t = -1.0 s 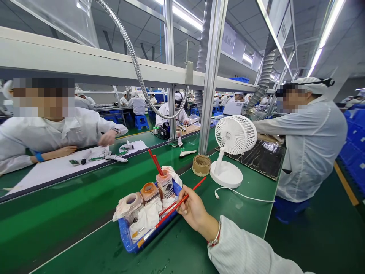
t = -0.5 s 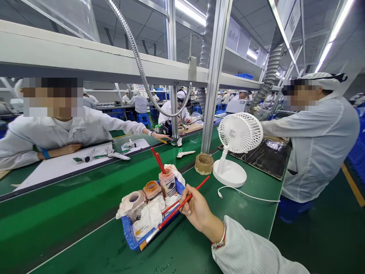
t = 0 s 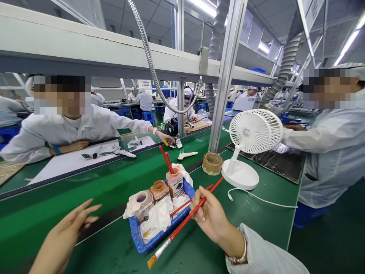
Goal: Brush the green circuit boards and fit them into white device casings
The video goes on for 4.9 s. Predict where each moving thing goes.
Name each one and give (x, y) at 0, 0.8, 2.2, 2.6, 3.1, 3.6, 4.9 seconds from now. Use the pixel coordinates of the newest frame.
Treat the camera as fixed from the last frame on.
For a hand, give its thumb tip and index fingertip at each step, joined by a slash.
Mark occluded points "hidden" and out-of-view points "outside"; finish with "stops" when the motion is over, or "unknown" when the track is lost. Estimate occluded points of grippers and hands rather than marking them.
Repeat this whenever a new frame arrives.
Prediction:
red-handled paintbrush: (187, 221) (209, 191) (206, 197) (204, 199) stops
white casing with wired green circuit board: (188, 155) (173, 153) hidden hidden hidden hidden hidden
right hand: (200, 186)/(198, 203) (208, 177)/(208, 192) (205, 183)/(207, 194) (203, 187)/(205, 196) stops

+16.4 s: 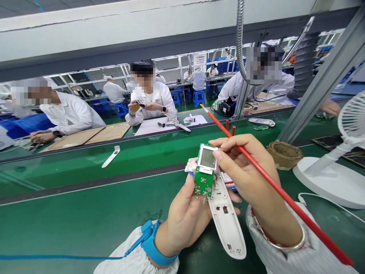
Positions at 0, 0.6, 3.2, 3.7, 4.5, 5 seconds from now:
red-handled paintbrush: (269, 180) (267, 177) hidden hidden hidden (247, 140)
white casing with wired green circuit board: (222, 208) (218, 200) (179, 182) (179, 182) hidden hidden
left hand: (195, 174)/(230, 178) (194, 171)/(226, 169) (191, 159)/(189, 174) (192, 159)/(190, 175) (170, 152)/(166, 138) (176, 164)/(171, 138)

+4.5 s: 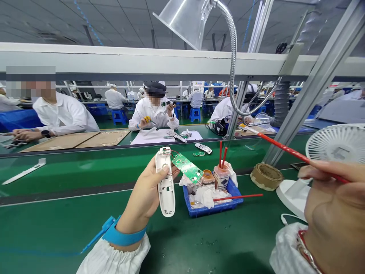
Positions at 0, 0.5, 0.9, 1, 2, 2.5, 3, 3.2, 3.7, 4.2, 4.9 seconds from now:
red-handled paintbrush: hidden (236, 160) (211, 176) (212, 177) (277, 149) (284, 145) (288, 157) (282, 162) (270, 179) (266, 185) (262, 189)
white casing with wired green circuit board: (165, 182) (167, 190) (180, 179) (182, 177) (167, 155) (195, 146) stops
white casing with wired green circuit board: (204, 148) (204, 148) (204, 148) (204, 148) (204, 148) (190, 147) (168, 145) (171, 156) (175, 197) (169, 195) (165, 196)
left hand: (172, 164)/(169, 151) (178, 175)/(173, 151) (181, 179)/(180, 153) (178, 178)/(184, 157) (165, 149)/(164, 148) unknown

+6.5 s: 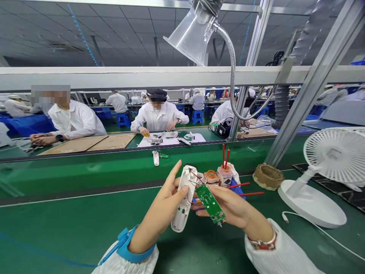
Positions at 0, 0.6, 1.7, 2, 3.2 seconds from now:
white casing with wired green circuit board: (184, 199) (184, 196) (189, 189) (190, 189) (188, 196)
left hand: (186, 183)/(179, 162) (181, 187)/(194, 173) (183, 187)/(195, 179) (187, 186)/(198, 179) (187, 190)/(195, 188)
right hand: (207, 187)/(197, 188) (206, 198)/(193, 193) (192, 197)/(193, 183) (191, 193)/(193, 180) (189, 195)/(193, 185)

